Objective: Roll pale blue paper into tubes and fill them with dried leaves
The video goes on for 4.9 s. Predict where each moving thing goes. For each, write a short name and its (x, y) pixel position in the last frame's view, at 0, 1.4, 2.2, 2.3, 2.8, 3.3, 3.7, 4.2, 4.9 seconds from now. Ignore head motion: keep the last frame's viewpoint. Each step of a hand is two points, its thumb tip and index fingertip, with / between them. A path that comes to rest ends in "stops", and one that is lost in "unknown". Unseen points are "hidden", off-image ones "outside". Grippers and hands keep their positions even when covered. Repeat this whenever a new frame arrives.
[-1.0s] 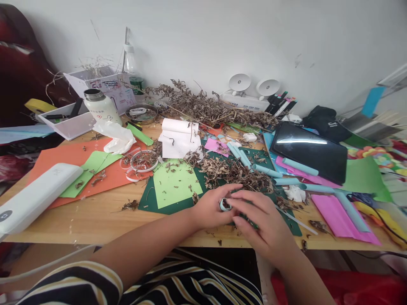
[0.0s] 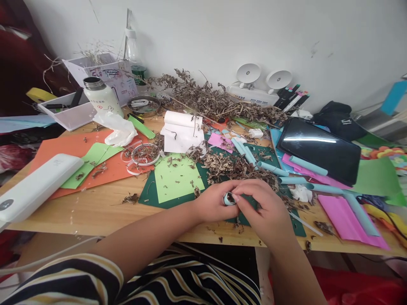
dried leaf sprig: hidden hidden hidden hidden (278, 170) (255, 169) (267, 179) (248, 190) (240, 194)
left hand: (239, 208)/(248, 191) (244, 210)/(248, 185) (248, 219)/(252, 199) (250, 222)/(251, 201) (249, 215)/(247, 204) (251, 215)/(248, 200) (250, 214)/(248, 199) (251, 213)/(246, 202) (242, 212)/(233, 204)
right hand: (238, 194)/(233, 194) (251, 209)/(241, 198) (292, 195)/(284, 184) (278, 184)/(277, 175) (280, 172)/(281, 171) (257, 170)/(258, 169) (270, 176)/(274, 175) (261, 185)/(267, 182) (245, 203)/(238, 202)

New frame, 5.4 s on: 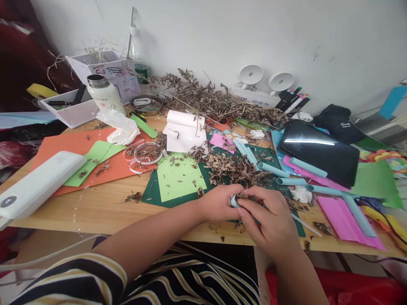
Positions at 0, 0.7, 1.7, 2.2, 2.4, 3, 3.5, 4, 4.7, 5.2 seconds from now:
dried leaf sprig: (242, 196) (239, 201) hidden hidden (241, 206) hidden hidden (242, 207) (243, 207) hidden
left hand: (249, 214)/(240, 205) (249, 212)/(247, 205) (246, 215)/(240, 208) (251, 222)/(244, 212) (252, 218)/(245, 210) (250, 216)/(239, 207) (250, 216)/(242, 208) (251, 220)/(245, 211) (242, 217)/(242, 214) (249, 221)/(252, 209)
right hand: (243, 209)/(236, 201) (251, 200)/(248, 190) (244, 204)/(243, 199) (244, 216)/(237, 211) (263, 216)/(254, 209) (245, 214)/(235, 203) (245, 215)/(235, 205) (267, 215)/(257, 210) (249, 205)/(246, 205) (240, 221)/(234, 209)

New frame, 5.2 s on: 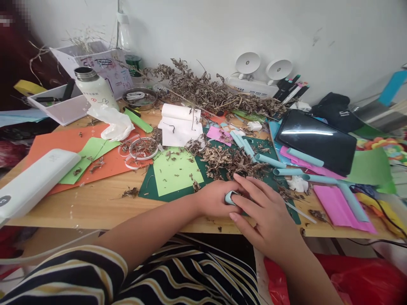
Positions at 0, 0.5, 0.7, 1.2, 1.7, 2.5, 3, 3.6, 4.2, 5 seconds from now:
pale blue paper tube: (230, 197) (230, 194) (229, 194) (229, 195) (228, 196) (234, 208) (232, 203) (231, 196) (226, 194) (226, 197)
clump of dried leaves: hidden hidden hidden hidden hidden (219, 161) (223, 151) (249, 143) (238, 180) (228, 180)
left hand: (243, 212)/(246, 200) (237, 199)/(238, 205) (235, 198)/(235, 202) (237, 192)/(231, 200) (229, 183)/(235, 195) (238, 194)/(241, 204) (233, 191)/(237, 207) (231, 183)/(235, 201) (222, 176)/(228, 201) (230, 178)/(228, 197)
right hand: (234, 213)/(229, 201) (241, 201)/(240, 195) (239, 200)/(236, 198) (235, 199)/(235, 200) (231, 209)/(225, 192) (251, 207)/(240, 194) (228, 150)/(225, 148) (256, 144)/(258, 142) (248, 188)/(248, 186) (234, 204)/(232, 192)

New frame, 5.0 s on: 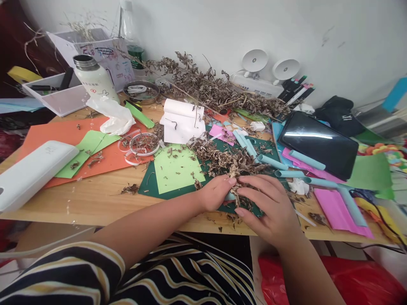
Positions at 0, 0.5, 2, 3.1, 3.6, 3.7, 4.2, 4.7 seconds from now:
right hand: (239, 205)/(238, 192) (241, 200)/(237, 196) (245, 201)/(234, 194) (247, 193)/(249, 196) (249, 202)/(244, 197) (247, 198)/(244, 195) (252, 204)/(240, 193) (261, 204)/(246, 203)

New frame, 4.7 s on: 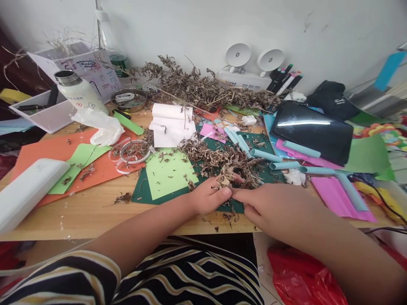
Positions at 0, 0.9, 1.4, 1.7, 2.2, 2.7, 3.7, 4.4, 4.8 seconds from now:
pale blue paper tube: hidden hidden (226, 201) (223, 196) (223, 194) (223, 193) hidden hidden (224, 196)
clump of dried leaves: (226, 180) (228, 189) (229, 193) (233, 189) (237, 191) (231, 191) (226, 191) (227, 198) (228, 195)
left hand: (232, 189)/(243, 185) (236, 197)/(236, 195) (244, 221)/(237, 193) (242, 213)/(238, 188) (235, 196)/(239, 192) (232, 200)/(238, 196) (240, 206)/(246, 191) (237, 206)/(239, 197) (241, 211)/(240, 189)
right hand: (250, 201)/(235, 203) (240, 191)/(235, 185) (236, 201)/(234, 203) (232, 204)/(226, 196) (257, 200)/(255, 195) (241, 210)/(239, 201) (235, 222)/(232, 208) (239, 208)/(229, 197) (240, 211)/(230, 200)

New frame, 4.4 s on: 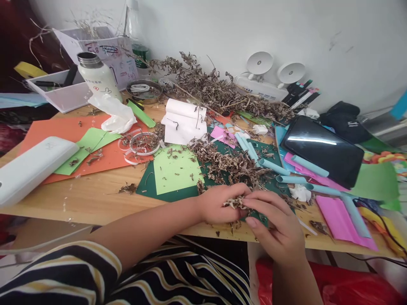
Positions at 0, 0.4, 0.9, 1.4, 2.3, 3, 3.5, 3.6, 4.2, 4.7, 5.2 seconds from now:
pale blue paper tube: hidden (232, 200) (235, 214) (233, 201) (234, 201) (235, 205) (234, 206) (234, 206) (235, 206) (233, 202) (231, 205)
clump of dried leaves: (236, 203) (237, 200) (240, 214) (237, 201) (240, 201) (241, 206) (241, 204) (240, 203) hidden hidden (237, 206)
left hand: (244, 212)/(247, 203) (249, 218)/(249, 196) (249, 224)/(254, 211) (246, 211)/(249, 204) (251, 225)/(253, 197) (248, 224)/(252, 201) (246, 222)/(254, 200) (245, 222)/(253, 200) (246, 220)/(256, 201) (245, 216)/(251, 201) (248, 220)/(246, 211)
right hand: (249, 215)/(242, 202) (249, 218)/(241, 205) (250, 232)/(243, 221) (248, 208)/(245, 208) (260, 217)/(239, 205) (249, 211)/(245, 213) (249, 218)/(241, 211) (250, 219)/(239, 210) (253, 226)/(242, 210) (254, 221)/(238, 208) (258, 216)/(256, 210)

